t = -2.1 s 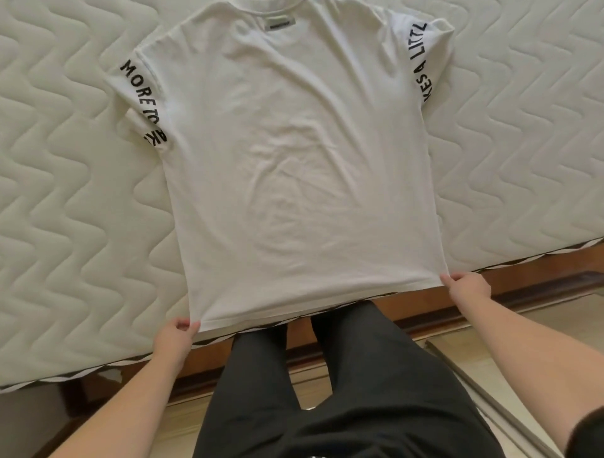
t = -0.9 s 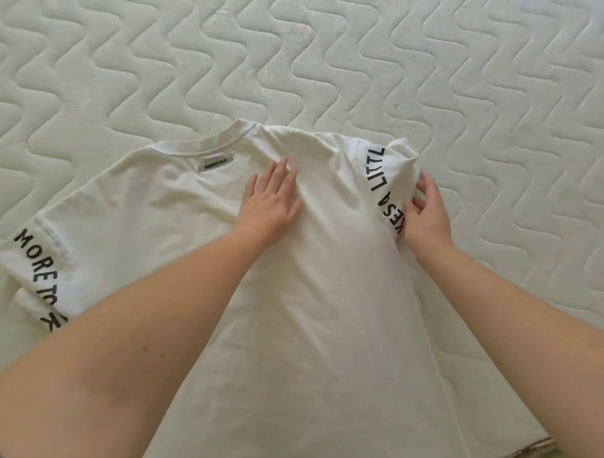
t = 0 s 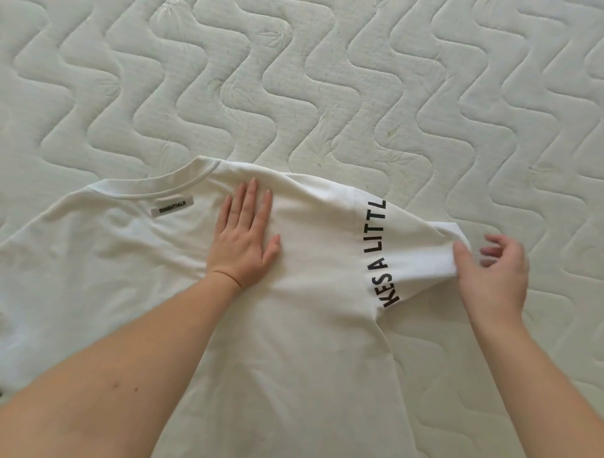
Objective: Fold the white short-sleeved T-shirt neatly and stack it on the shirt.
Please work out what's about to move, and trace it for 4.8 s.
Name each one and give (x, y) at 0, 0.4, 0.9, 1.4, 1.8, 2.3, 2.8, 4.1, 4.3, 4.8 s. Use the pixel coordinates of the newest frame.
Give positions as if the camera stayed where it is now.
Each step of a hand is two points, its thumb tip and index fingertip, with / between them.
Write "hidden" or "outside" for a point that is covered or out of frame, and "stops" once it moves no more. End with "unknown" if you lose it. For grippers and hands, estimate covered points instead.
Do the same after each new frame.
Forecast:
white short-sleeved T-shirt: (226, 364) (220, 363) (224, 359) (225, 356) (229, 359) (227, 357) (219, 363) (220, 368) (218, 363) (242, 368)
left hand: (274, 233)/(265, 190) (272, 229)/(264, 189) (273, 232)/(263, 190) (272, 232)/(263, 190) (274, 230)/(263, 191) (273, 231)/(263, 190) (274, 231)/(269, 191) (273, 232)/(270, 192) (274, 232)/(270, 191) (391, 235)/(396, 209)
right hand: (458, 242)/(480, 241) (286, 188)/(291, 167) (299, 176)/(307, 178) (334, 175)/(353, 192) (242, 160)/(247, 157) (247, 155)/(262, 149) (372, 199)/(385, 199) (421, 289)/(434, 300) (423, 288)/(433, 297) (418, 288)/(430, 296)

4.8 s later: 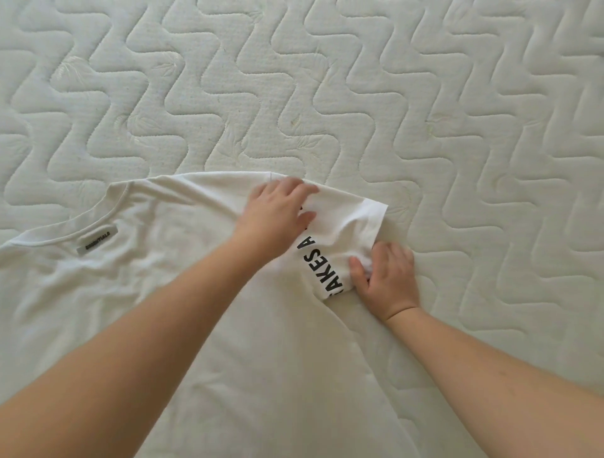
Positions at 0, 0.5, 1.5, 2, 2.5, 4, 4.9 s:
white short-sleeved T-shirt: (193, 382) (218, 383) (227, 398) (216, 408) (124, 456) (146, 406) (143, 447)
left hand: (311, 210)/(312, 185) (368, 189)/(366, 181) (375, 187)/(370, 182) (337, 190)/(341, 182) (123, 294)/(112, 296) (189, 184)/(180, 188) (123, 268)/(115, 265)
right hand: (357, 255)/(374, 261) (351, 275)/(365, 264) (362, 267)/(382, 276) (341, 264)/(358, 267) (197, 368)/(181, 360) (254, 337)/(268, 305) (244, 396)/(248, 387)

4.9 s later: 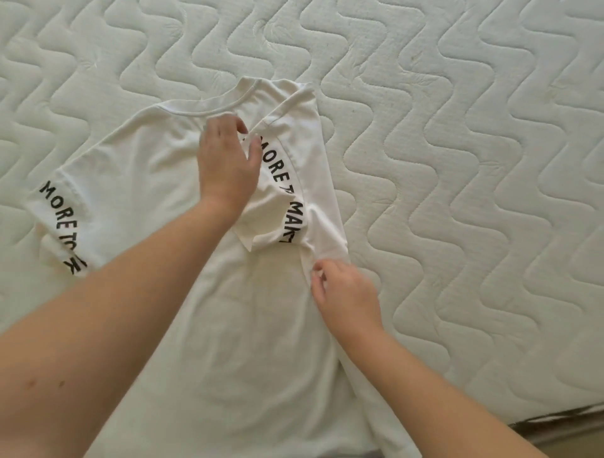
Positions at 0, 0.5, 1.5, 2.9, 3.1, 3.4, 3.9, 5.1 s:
white short-sleeved T-shirt: (236, 279) (224, 281) (213, 285) (213, 279) (214, 282) (215, 281) (216, 280) (218, 270)
left hand: (255, 137)/(245, 136) (342, 280)/(327, 277) (333, 415)/(325, 405) (347, 444)/(339, 427) (353, 449)/(344, 440) (349, 454)/(340, 444) (319, 311)/(312, 307) (296, 225)/(282, 223)
right hand: (315, 273)/(317, 271) (370, 363)/(385, 376) (360, 420)/(367, 405) outside/(389, 438) outside/(392, 434) outside (380, 373)/(381, 355) (328, 225)/(344, 206)

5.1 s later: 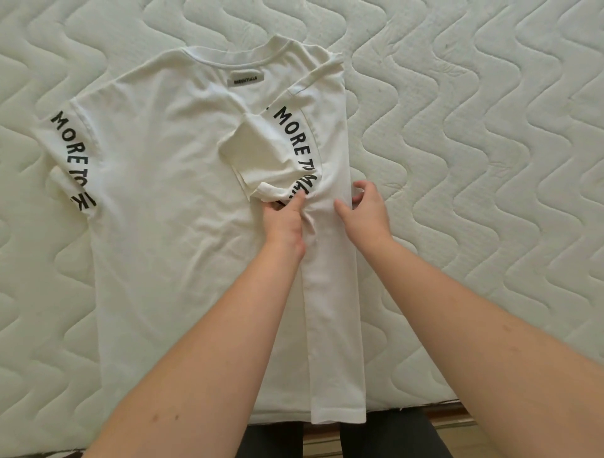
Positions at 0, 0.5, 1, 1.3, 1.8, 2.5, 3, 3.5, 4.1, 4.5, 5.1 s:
white short-sleeved T-shirt: (226, 227) (222, 228) (225, 230) (232, 226) (230, 226) (226, 228) (226, 228) (225, 225) (221, 209) (225, 220) (225, 224)
left hand: (306, 195)/(292, 191) (264, 169)/(268, 167) (251, 147)/(247, 153) (247, 138)/(238, 132) (236, 149)/(228, 143) (295, 200)/(277, 168) (266, 213)/(275, 189) (280, 177)/(283, 164) (307, 162)/(305, 129) (297, 242)/(285, 241) (309, 250)/(305, 252)
right hand: (337, 200)/(354, 184) (329, 149)/(350, 141) (328, 106)/(340, 107) (324, 78)/(336, 70) (326, 67)/(344, 52) (300, 132)/(314, 132) (282, 98)/(283, 101) (309, 169)/(323, 167) (319, 212)/(324, 204) (336, 246)/(351, 242) (339, 284)/(351, 289)

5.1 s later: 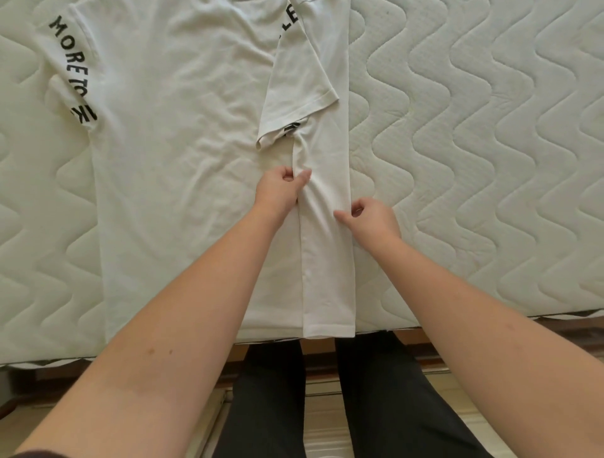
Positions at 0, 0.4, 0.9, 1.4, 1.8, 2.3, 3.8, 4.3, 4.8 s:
white short-sleeved T-shirt: (226, 142) (225, 147) (222, 161) (220, 156) (224, 164) (212, 177) (209, 136) (179, 125) (143, 100)
left hand: (308, 174)/(304, 178) (319, 264)/(311, 264) (303, 304)/(300, 321) (283, 290)/(276, 298) (213, 211)/(210, 190) (154, 145)/(137, 115) (150, 129)/(137, 95) (64, 20)/(66, 7) (51, 38)/(70, 42)
right hand: (336, 210)/(347, 216) (333, 266)/(341, 264) (335, 317)/(345, 314) (341, 270)/(348, 282) (275, 194)/(280, 168) (191, 124)/(196, 87) (144, 32)/outside (149, 33)/outside (151, 36)/outside

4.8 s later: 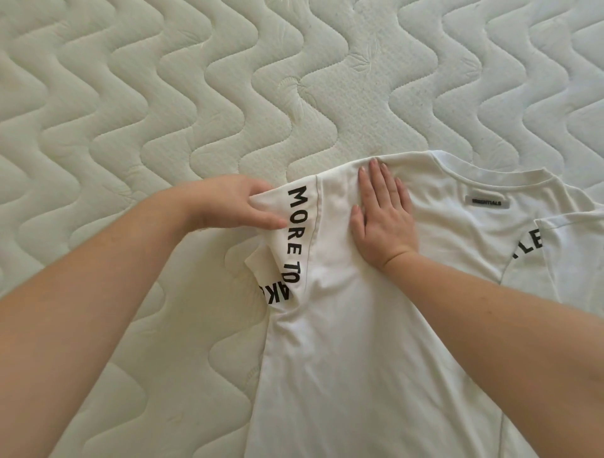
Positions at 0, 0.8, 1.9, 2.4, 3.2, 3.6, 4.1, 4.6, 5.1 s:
white short-sleeved T-shirt: (401, 345) (405, 362) (448, 368) (465, 376) (464, 408) (464, 390) (473, 427) (470, 404) (475, 421)
left hand: (291, 228)/(289, 215) (293, 270)/(265, 232) (339, 206)/(365, 179) (395, 173)/(375, 167) (372, 246)/(365, 242) (347, 388)/(331, 409) outside outside outside
right hand: (358, 205)/(367, 168) (355, 204)/(364, 166) (423, 265)/(419, 264) (503, 266)/(504, 263) (433, 324)/(428, 334) (353, 362)/(364, 359) (377, 420)/(370, 416) outside outside

